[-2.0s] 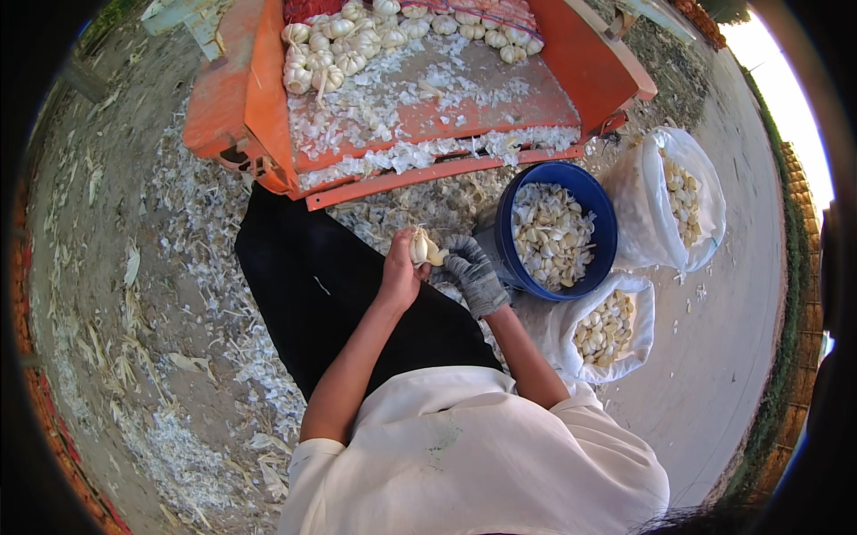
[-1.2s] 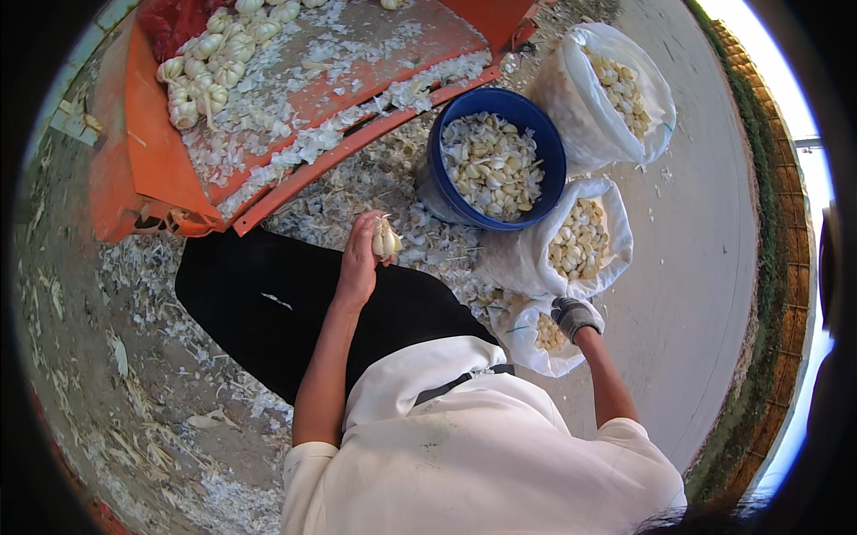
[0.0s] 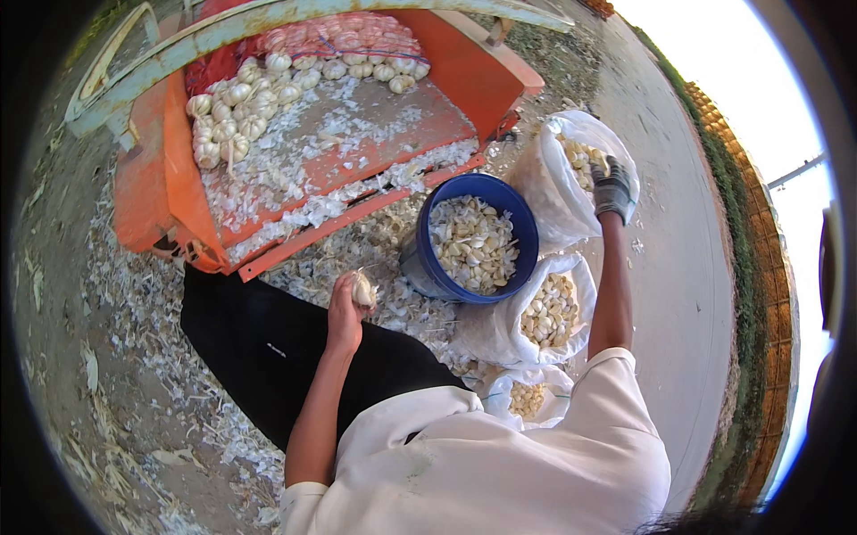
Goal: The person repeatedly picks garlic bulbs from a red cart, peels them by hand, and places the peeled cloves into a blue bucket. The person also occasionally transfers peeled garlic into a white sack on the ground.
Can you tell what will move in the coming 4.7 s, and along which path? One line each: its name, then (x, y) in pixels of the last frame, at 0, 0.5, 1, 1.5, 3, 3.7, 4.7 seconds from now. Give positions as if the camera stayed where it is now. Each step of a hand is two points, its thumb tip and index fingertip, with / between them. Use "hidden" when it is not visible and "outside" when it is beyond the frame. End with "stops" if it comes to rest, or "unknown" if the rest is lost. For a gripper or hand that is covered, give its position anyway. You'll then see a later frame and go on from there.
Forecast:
partly split garlic bulb: (362, 289) (354, 285) (351, 284) (373, 286) (374, 286) (361, 282) (383, 255)
left hand: (344, 282)/(356, 274) (350, 283)/(351, 284) (354, 286)/(346, 275) (381, 299)/(373, 270) (385, 300)/(367, 274) (359, 291)/(358, 271) (381, 264)/(379, 245)
right hand: (599, 164)/(611, 158) (362, 288)/(363, 285) (436, 258)/(427, 258) (455, 237)/(446, 230) (387, 286)/(376, 275) (385, 282)/(377, 268) (397, 256)/(386, 241)

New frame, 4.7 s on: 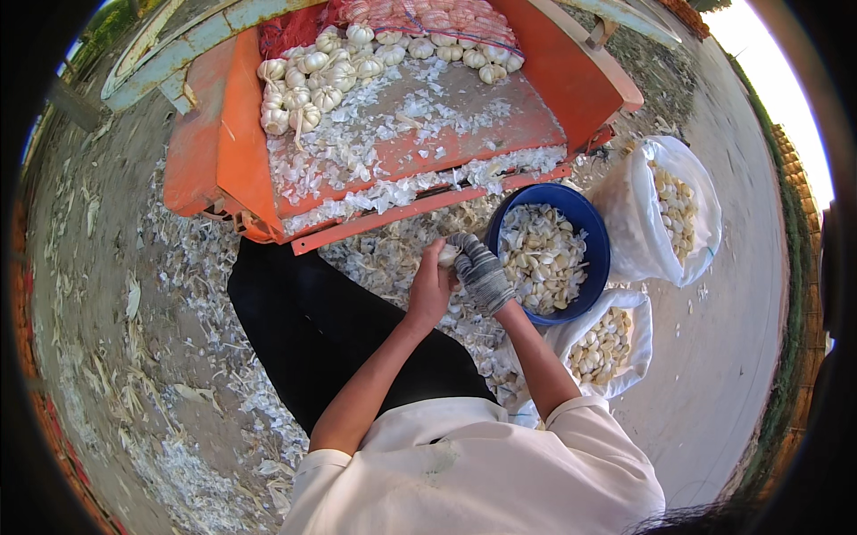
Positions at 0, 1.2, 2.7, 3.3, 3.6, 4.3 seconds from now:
partly split garlic bulb: (449, 254) (446, 266) (453, 300) (458, 300) (460, 295) (507, 272)
garlic clove: hidden hidden hidden (473, 281) (511, 280) (545, 276)
left hand: (444, 263)/(447, 243) (444, 279)/(448, 251) (456, 307)/(456, 269) (465, 306)/(461, 268) (463, 306)/(465, 280) (507, 276)/(510, 245)
right hand: (463, 258)/(454, 239) (542, 256)/(543, 239) (461, 298)/(455, 283) (480, 283)/(473, 270) (519, 268)/(509, 260) (542, 257)/(537, 253)

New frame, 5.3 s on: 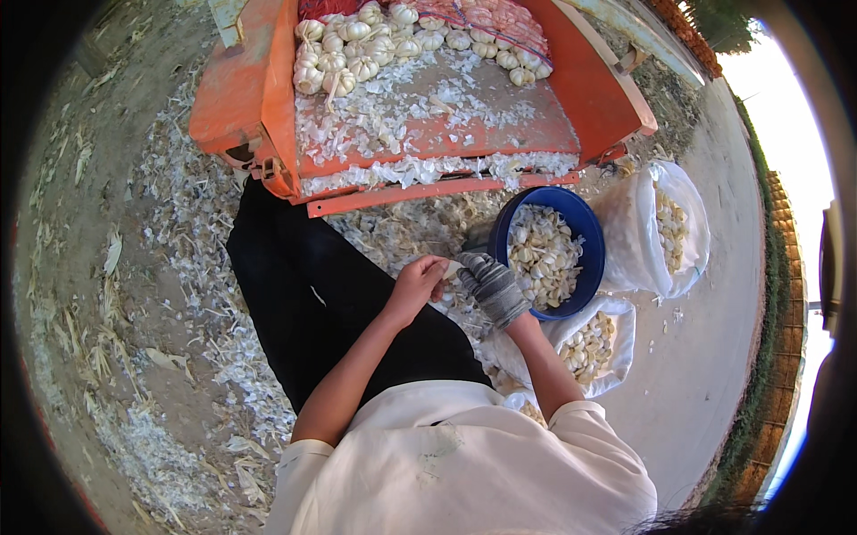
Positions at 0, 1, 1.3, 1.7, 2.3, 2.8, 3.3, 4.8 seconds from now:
partly split garlic bulb: (450, 269) (437, 263) (442, 265) (440, 271) (432, 269) hidden hidden hidden
garlic clove: hidden hidden hidden hidden (508, 283) (610, 314) hidden hidden
left hand: (444, 263)/(450, 268) (429, 263)/(444, 260) (440, 271)/(447, 258) (435, 276)/(440, 261) (441, 274)/(449, 271) (581, 316)/(580, 320) (473, 298)/(472, 296) (479, 312)/(476, 287)
right hand: (465, 276)/(462, 257) (453, 267)/(453, 259) (461, 259)/(457, 250) (454, 258)/(450, 261) (524, 279)/(510, 257) (619, 315)/(625, 295) (482, 304)/(483, 293) (483, 293)/(475, 274)

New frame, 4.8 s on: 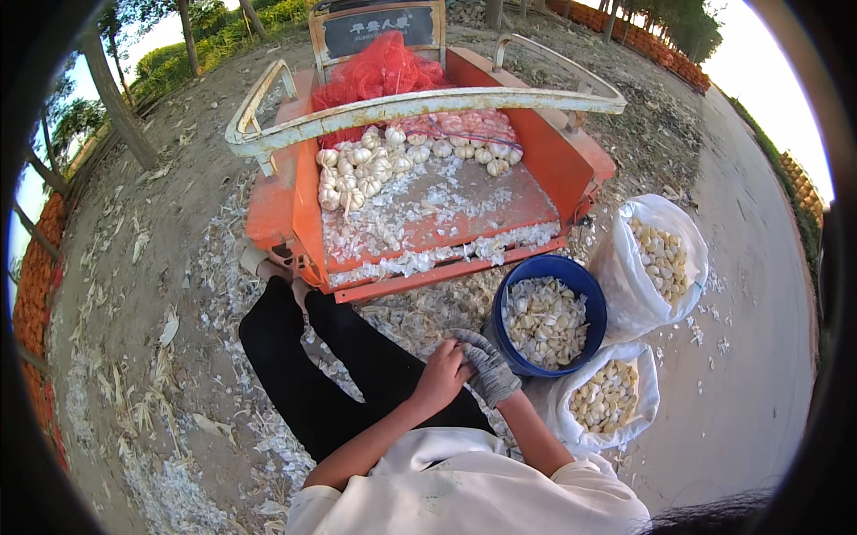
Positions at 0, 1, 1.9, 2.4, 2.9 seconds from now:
pile of whole garlic bulbs: (366, 166) (374, 157) (375, 199) (384, 208) (382, 209)
left hand: (470, 366)/(466, 346) (362, 247)/(349, 229) (379, 236)/(346, 213) (384, 240)/(353, 215) (385, 238)/(355, 214)
right hand: (471, 349)/(465, 336) (383, 167)/(385, 160) (364, 164)/(368, 153) (370, 165)/(376, 159) (322, 163)/(327, 160)

